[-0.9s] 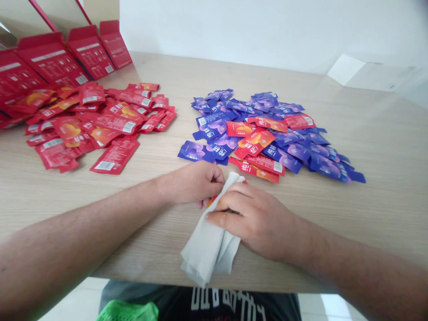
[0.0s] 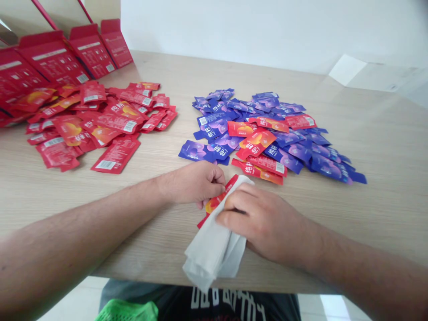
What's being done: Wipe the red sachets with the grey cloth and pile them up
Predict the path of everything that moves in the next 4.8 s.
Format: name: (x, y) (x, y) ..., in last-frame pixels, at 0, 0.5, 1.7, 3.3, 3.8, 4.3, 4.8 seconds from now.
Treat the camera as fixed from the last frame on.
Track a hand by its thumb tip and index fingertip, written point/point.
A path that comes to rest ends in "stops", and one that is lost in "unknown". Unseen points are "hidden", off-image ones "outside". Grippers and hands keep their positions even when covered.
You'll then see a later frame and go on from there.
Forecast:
grey cloth: (217, 236) (220, 237) (224, 218) hidden hidden (263, 194) (224, 205)
red sachet: (216, 203) (220, 197) (213, 200) (229, 173) (234, 207) (218, 208) (218, 183)
left hand: (225, 194)/(221, 198) (226, 190)/(223, 194) (226, 191)/(224, 194) (215, 177)/(210, 185) (228, 224)/(228, 195) (228, 189)/(222, 191) (228, 180)/(223, 186)
right hand: (229, 222)/(224, 220) (225, 233)/(219, 230) (232, 209)/(223, 205) unknown

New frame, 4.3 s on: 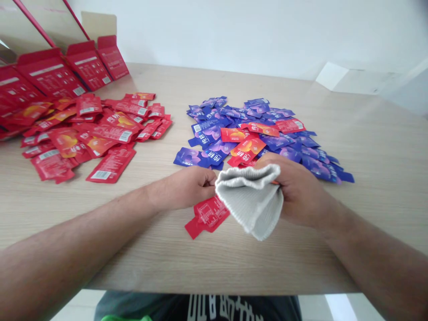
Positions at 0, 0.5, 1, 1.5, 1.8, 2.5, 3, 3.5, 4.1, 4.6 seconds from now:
grey cloth: (250, 198) (216, 210) (213, 229) (216, 209) (215, 213) (220, 219) (218, 236) (225, 212) (226, 209) (217, 218)
red sachet: (211, 213) (211, 189) (203, 201) (210, 186) (207, 188) (209, 192) (207, 198) (208, 196) (207, 199) (203, 202)
left hand: (220, 195)/(215, 196) (220, 186)/(216, 191) (218, 186)/(215, 192) (214, 182)/(212, 188) (215, 183)/(211, 187) (218, 179)/(213, 185) (219, 180)/(213, 186) (220, 182)/(213, 187) (221, 184)/(215, 189) (218, 187)/(215, 193)
right hand: (251, 194)/(242, 184) (222, 209)/(214, 205) (222, 213)/(211, 209) (223, 207)/(209, 203) (223, 208)/(207, 206) (223, 214)/(213, 213) (222, 220)/(213, 219) (228, 208)/(218, 205) (229, 207)/(218, 205) (227, 207)/(214, 203)

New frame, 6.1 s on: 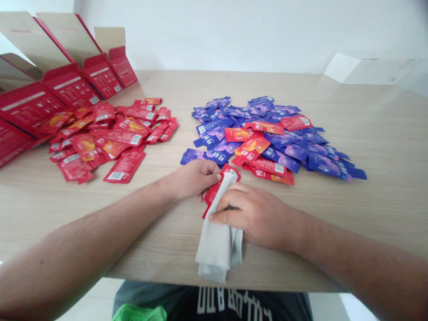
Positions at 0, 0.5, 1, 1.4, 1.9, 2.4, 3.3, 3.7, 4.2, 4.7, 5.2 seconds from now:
grey cloth: (219, 232) (225, 200) (209, 221) (209, 226) (221, 222) (223, 197) (208, 226) (214, 217) (216, 226) (224, 199) (229, 208)
red sachet: (215, 191) (206, 200) (204, 192) (215, 183) (213, 188) (204, 196) (227, 174) (224, 176) (218, 180) (203, 171) (188, 162)
left hand: (224, 178)/(218, 183) (223, 185)/(219, 188) (223, 180)/(218, 185) (223, 179)/(218, 183) (223, 175)/(215, 180) (226, 182)/(220, 186) (225, 179)/(218, 181) (225, 177)/(219, 181) (224, 168)/(215, 171) (229, 177)/(220, 182) (186, 146)/(180, 152)
right hand: (224, 219)/(213, 216) (235, 196)/(222, 189) (221, 213)/(209, 207) (219, 218)/(206, 212) (229, 213)/(220, 212) (236, 193)/(223, 189) (218, 220)/(206, 213) (226, 212)/(213, 206) (231, 212)/(221, 208) (238, 192)/(225, 186) (248, 194)/(230, 188)

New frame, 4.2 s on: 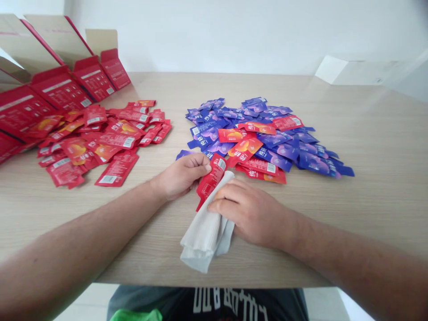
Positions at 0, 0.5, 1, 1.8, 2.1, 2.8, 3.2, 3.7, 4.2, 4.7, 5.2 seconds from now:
grey cloth: (208, 226) (215, 199) (220, 208) (220, 209) (218, 208) (211, 238) (213, 253) (221, 240) (223, 235) (236, 266) (226, 243)
red sachet: (211, 181) (198, 173) (186, 164) (74, 122) (43, 110) (59, 124) stops
red sachet: (245, 148) (245, 148) (245, 148) (245, 148) (245, 148) (245, 148) (245, 148) (253, 145) (248, 141) (213, 187) (207, 205)
left hand: (215, 169)/(207, 172) (220, 178)/(212, 183) (177, 148)/(172, 154) unknown
right hand: (222, 212)/(213, 208) (228, 192)/(215, 187) (238, 194)/(220, 189) (237, 199)/(217, 190) (237, 197)/(214, 189) (224, 219)/(211, 213) (226, 231)/(214, 225) (233, 219)/(222, 215) (235, 215)/(224, 211) (246, 242)/(239, 229) (233, 225)/(228, 215)

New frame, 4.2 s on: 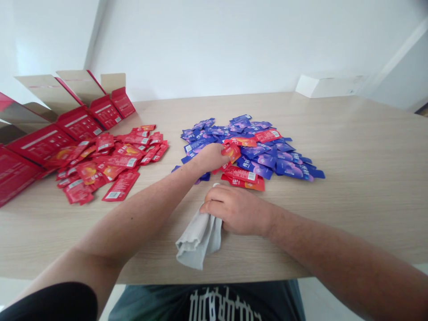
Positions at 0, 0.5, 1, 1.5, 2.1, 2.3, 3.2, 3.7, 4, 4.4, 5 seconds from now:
grey cloth: (200, 232) (201, 248) (201, 237) (192, 210) (185, 231) (194, 211) (187, 226) (192, 213) (192, 214) (190, 217) (190, 213)
red sachet: (229, 155) (200, 196) (196, 212) (183, 231) (192, 211) (198, 198) (194, 204) (198, 195) stops
left hand: (227, 158)/(223, 159) (201, 194)/(200, 192) (194, 200)/(191, 206) (194, 202)/(190, 208) (194, 199)/(191, 204) (195, 198)/(192, 203) (195, 196)/(192, 201) (196, 194)/(192, 199) stops
right hand: (210, 216)/(202, 213) (208, 230)/(207, 223) (206, 223)/(204, 216) (205, 204)/(194, 198) (198, 218)/(190, 215) (201, 210)/(192, 207) (198, 217)/(188, 213) (198, 209)/(189, 206) stops

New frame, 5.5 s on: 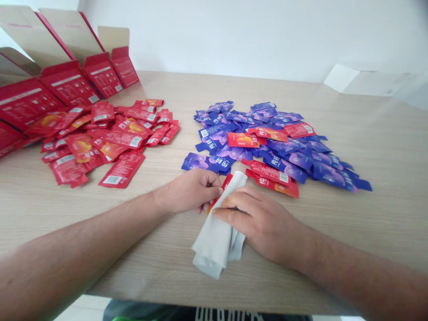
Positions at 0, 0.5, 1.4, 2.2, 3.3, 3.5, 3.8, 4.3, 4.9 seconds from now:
grey cloth: (218, 232) (226, 219) (230, 212) (224, 229) (216, 220) (214, 237) (212, 240) (213, 226) (223, 226)
red sachet: (221, 191) (217, 197) (211, 213) (212, 214) (226, 182) (224, 187) (224, 186) (225, 182) (225, 187)
right hand: (229, 221)/(215, 213) (236, 212)/(222, 203) (240, 207)/(225, 198) (234, 220)/(221, 211) (228, 216)/(216, 209) (224, 224)/(215, 218) (224, 226)/(215, 218) (226, 219)/(216, 212) (231, 222)/(222, 217)

